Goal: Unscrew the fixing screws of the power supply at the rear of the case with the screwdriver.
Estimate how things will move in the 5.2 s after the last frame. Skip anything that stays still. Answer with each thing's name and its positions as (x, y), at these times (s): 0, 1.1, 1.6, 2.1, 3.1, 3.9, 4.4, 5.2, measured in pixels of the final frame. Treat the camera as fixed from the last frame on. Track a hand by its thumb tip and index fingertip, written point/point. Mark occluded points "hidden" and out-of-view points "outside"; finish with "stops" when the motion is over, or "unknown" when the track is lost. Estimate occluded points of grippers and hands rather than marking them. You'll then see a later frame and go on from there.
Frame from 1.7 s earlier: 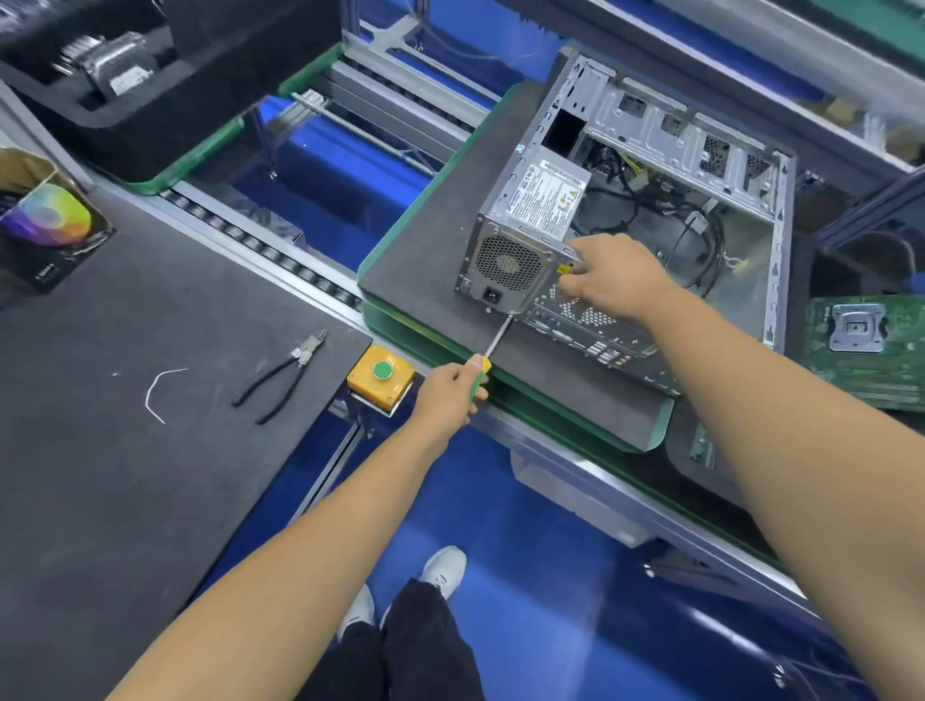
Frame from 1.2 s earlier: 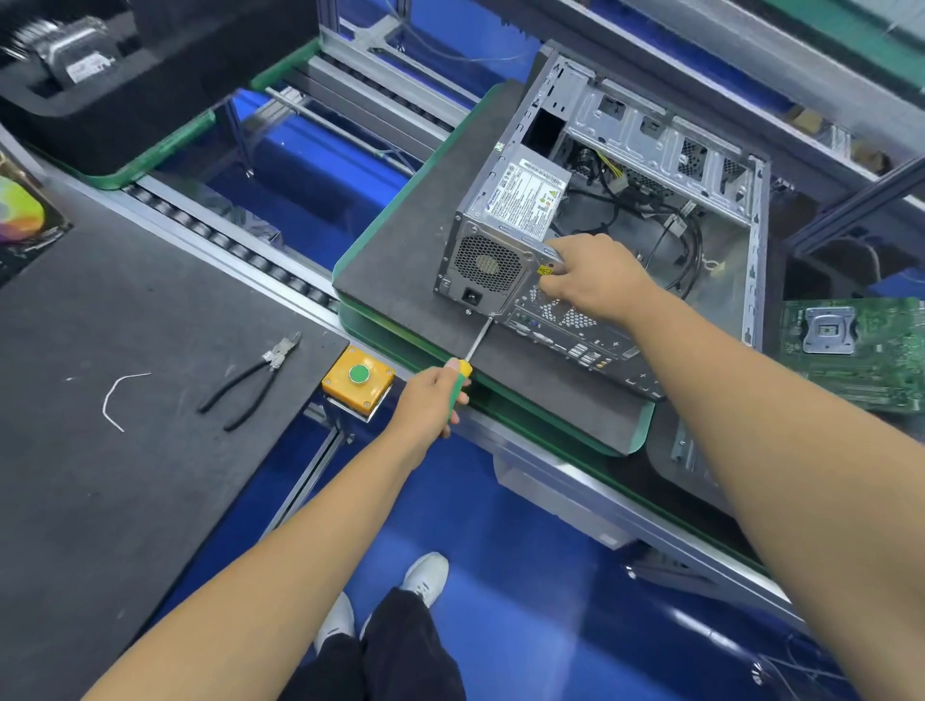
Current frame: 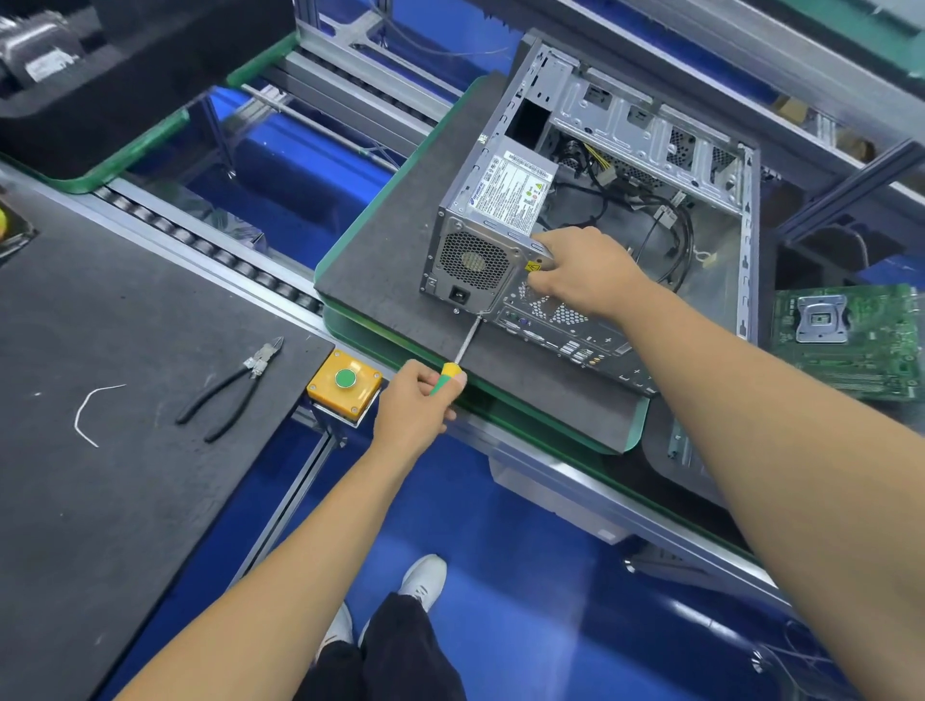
green and yellow screwdriver: (452, 370) (451, 369) (455, 371) (451, 380) (484, 326) (396, 349) (408, 339) (407, 332)
left hand: (457, 371)/(439, 386) (460, 358)/(439, 370) (474, 372)/(443, 369) (466, 374)/(449, 373) (458, 334)/(472, 315) (420, 342)/(382, 318) (403, 331)/(414, 321) (400, 322)/(410, 310)
right hand: (541, 282)/(548, 279) (543, 284)/(553, 275) (544, 284)/(555, 276) (543, 284)/(547, 278) (538, 277)/(534, 261) (536, 281)/(547, 267) (538, 281)/(535, 270) (541, 283)/(541, 276)

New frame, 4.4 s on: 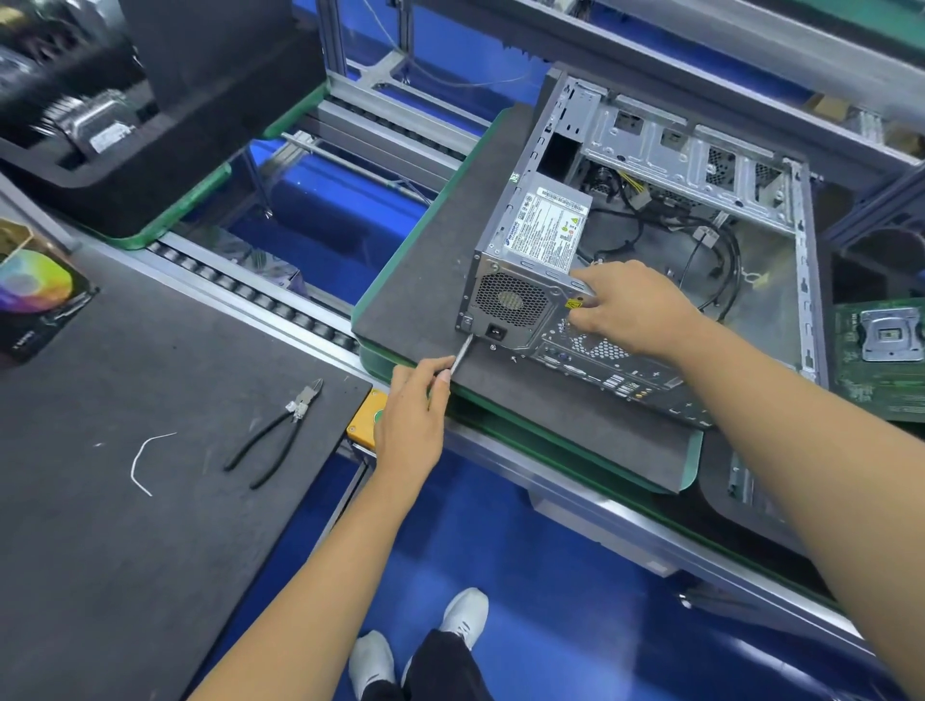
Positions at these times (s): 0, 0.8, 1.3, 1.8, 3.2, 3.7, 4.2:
left hand: (441, 372)/(451, 360) (437, 363)/(447, 349) (435, 361)/(452, 350) (460, 378)/(438, 371) (451, 363)/(432, 379) (438, 361)/(438, 387) (438, 360)/(440, 389)
right hand: (578, 317)/(574, 306) (581, 318)/(581, 311) (582, 318)/(598, 310) (579, 317)/(568, 305) (580, 315)/(573, 294) (579, 319)/(584, 311) (577, 317)/(563, 296)

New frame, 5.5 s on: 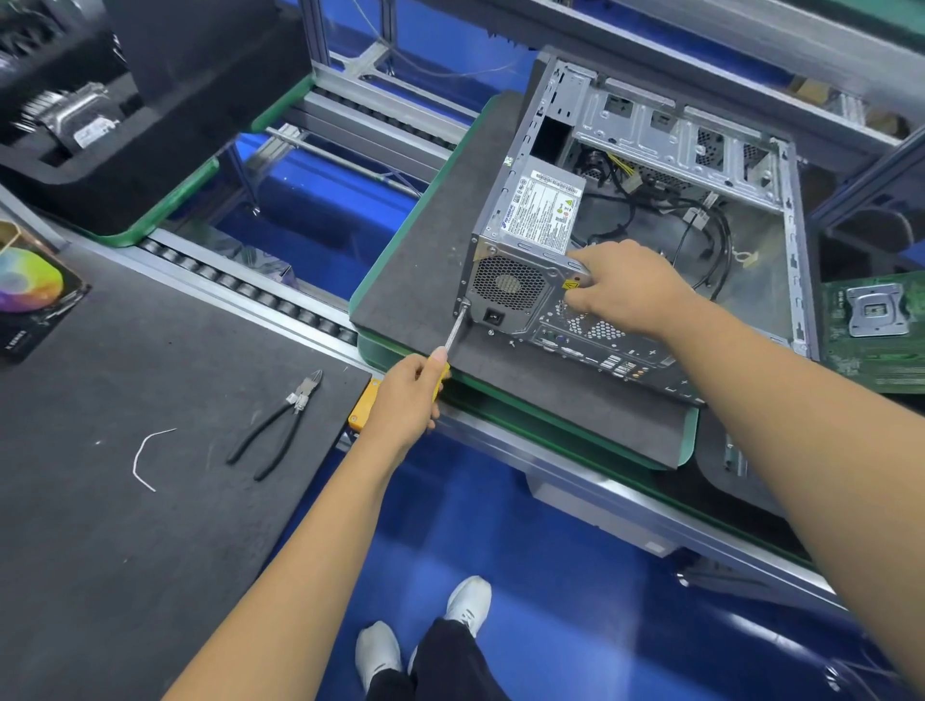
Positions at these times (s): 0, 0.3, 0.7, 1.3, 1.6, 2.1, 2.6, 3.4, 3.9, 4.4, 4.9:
left hand: (443, 349)/(443, 375) (448, 356)/(429, 375) (450, 361)/(429, 373) (443, 358)/(438, 377) (455, 358)/(441, 366) (451, 358)/(431, 371) (448, 364)/(422, 368) (451, 354)/(424, 358) (449, 345)/(439, 363) stops
right hand: (576, 295)/(568, 264) (575, 295)/(562, 260) (577, 296)/(563, 275) (566, 278)/(581, 244) (469, 363)/(467, 357) (462, 339)/(447, 319) (467, 334)/(449, 314) (482, 319)/(448, 312) (474, 319)/(447, 311) (469, 322)/(446, 313) (466, 317)/(444, 314)

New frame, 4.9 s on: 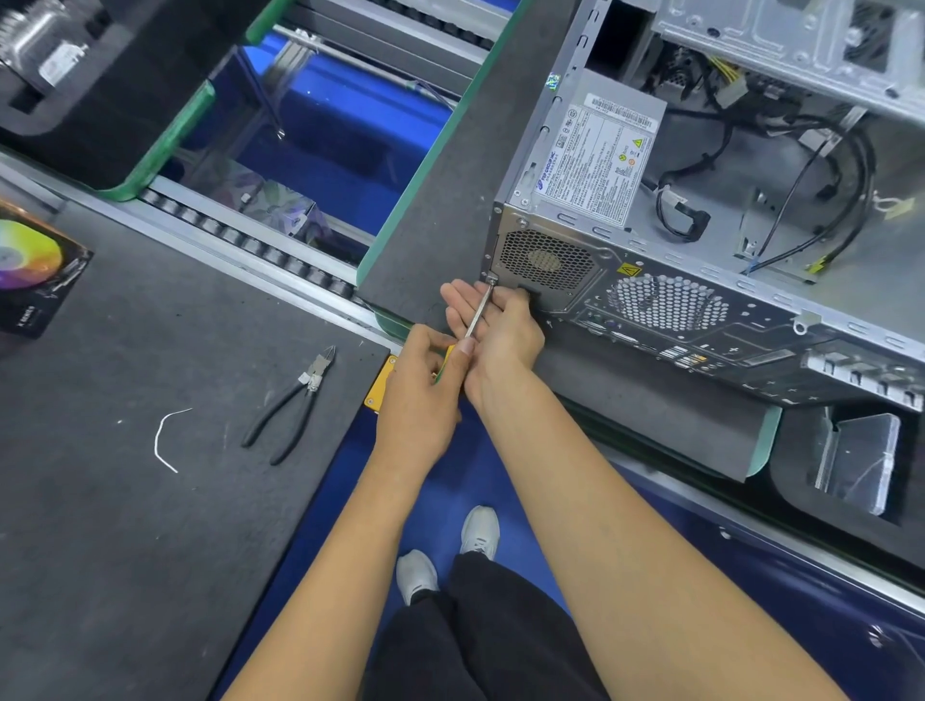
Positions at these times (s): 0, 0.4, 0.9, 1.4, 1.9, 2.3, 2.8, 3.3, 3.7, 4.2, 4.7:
green and yellow screwdriver: (457, 351) (462, 382) (515, 273) (588, 122) (590, 121) stops
left hand: (471, 337)/(460, 356) (405, 323)/(405, 333) (498, 292)/(486, 295) (490, 288)/(482, 291) (484, 285)/(481, 296) (480, 279)/(483, 295) (496, 293)/(484, 294) (488, 288)/(481, 294) (482, 286)/(479, 298) (482, 289)/(477, 295) (501, 305)/(490, 313)
right hand: (493, 295)/(467, 289) (466, 313)/(443, 324) (454, 103)/(454, 157) (481, 84)/(505, 105) (486, 82)/(515, 104) (486, 78)/(515, 105) (492, 79)/(519, 107) (494, 76)/(516, 107) stops

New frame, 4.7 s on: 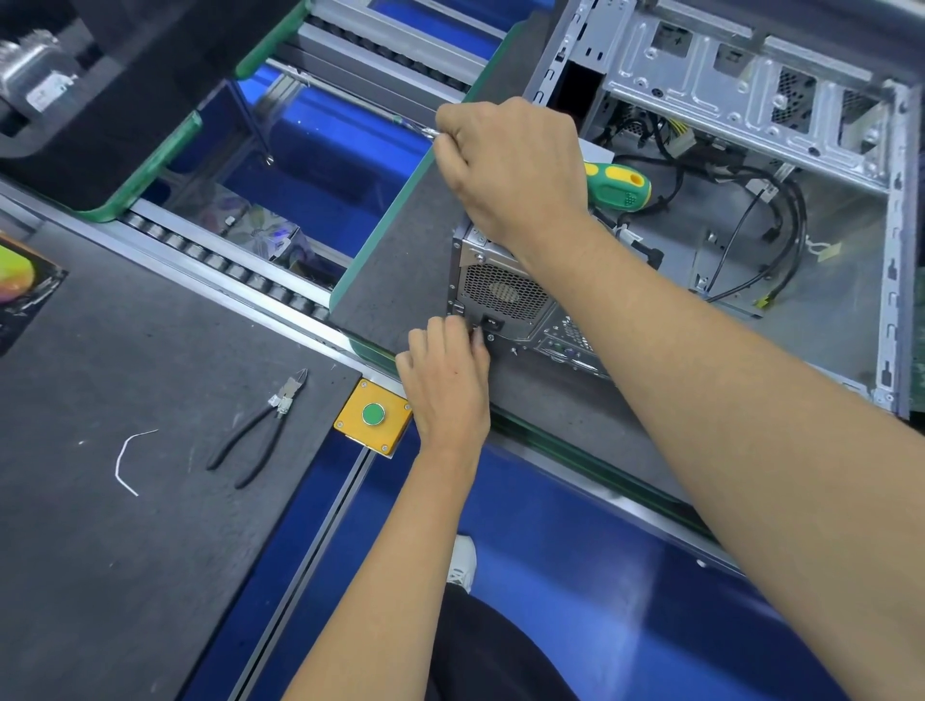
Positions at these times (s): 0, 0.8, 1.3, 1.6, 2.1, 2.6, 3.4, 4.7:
green and yellow screwdriver: (548, 169) (558, 178) (445, 204) (412, 289) (423, 343) (415, 341) (419, 347) (430, 350)
left hand: (468, 332)/(458, 340) (479, 372)/(461, 354) (468, 249)/(436, 218) (421, 310)/(429, 263) (431, 345)/(451, 299) (421, 346)/(442, 301) (432, 352)/(450, 308) (451, 335)/(424, 350)
right hand: (457, 123)/(478, 152) (448, 130)/(469, 156) (428, 52)/(388, 103) (496, 166)/(467, 149) (549, 237)/(486, 204) (542, 239)/(480, 205) (541, 238)/(480, 202) (530, 240)/(489, 199)

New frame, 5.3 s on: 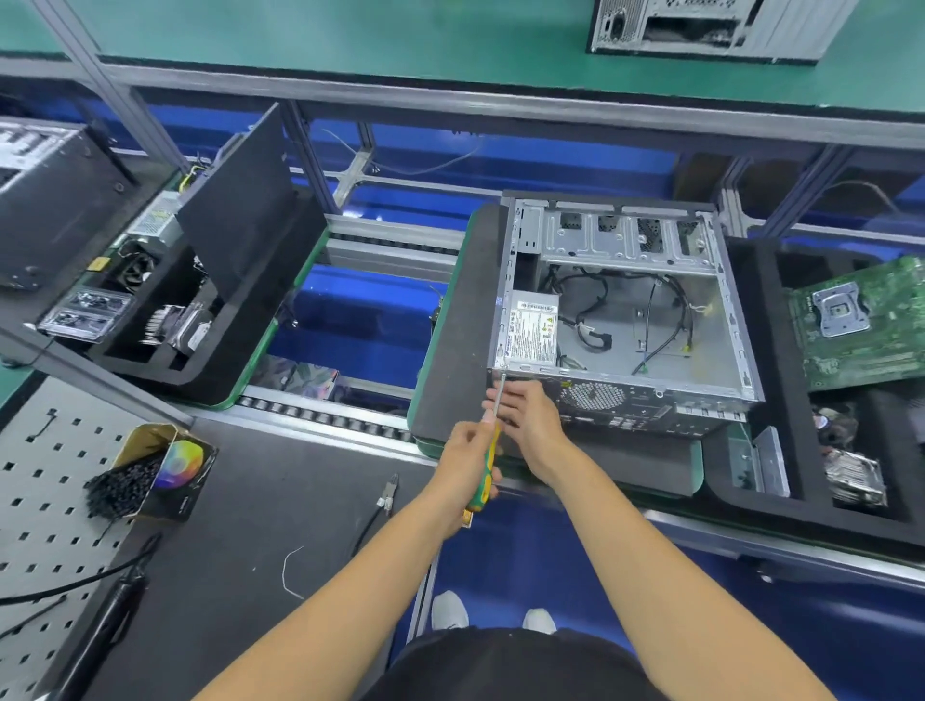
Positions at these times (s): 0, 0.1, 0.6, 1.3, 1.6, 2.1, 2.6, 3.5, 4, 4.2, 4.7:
green and yellow screwdriver: (491, 434) (493, 431) (494, 432) (489, 434) (490, 433) (493, 431) (494, 432) (480, 431) (478, 440) (466, 453) (462, 369)
left hand: (493, 418)/(494, 434) (512, 426)/(488, 434) (512, 426)/(493, 443) (499, 420)/(492, 437) (491, 421)/(495, 445) (489, 408)/(495, 431) (518, 423)/(489, 419) (490, 431)/(488, 437) (491, 434)/(484, 449) (479, 455)/(468, 456) (466, 390)/(453, 361)
right hand: (516, 392)/(492, 390) (522, 383)/(491, 386) (539, 365)/(487, 386) (533, 359)/(485, 385) (531, 364)/(486, 386) (534, 365)/(487, 384) (524, 370)/(486, 382) (506, 381)/(490, 381) (513, 388)/(497, 390) (524, 398)/(510, 405) (544, 424)/(541, 438)

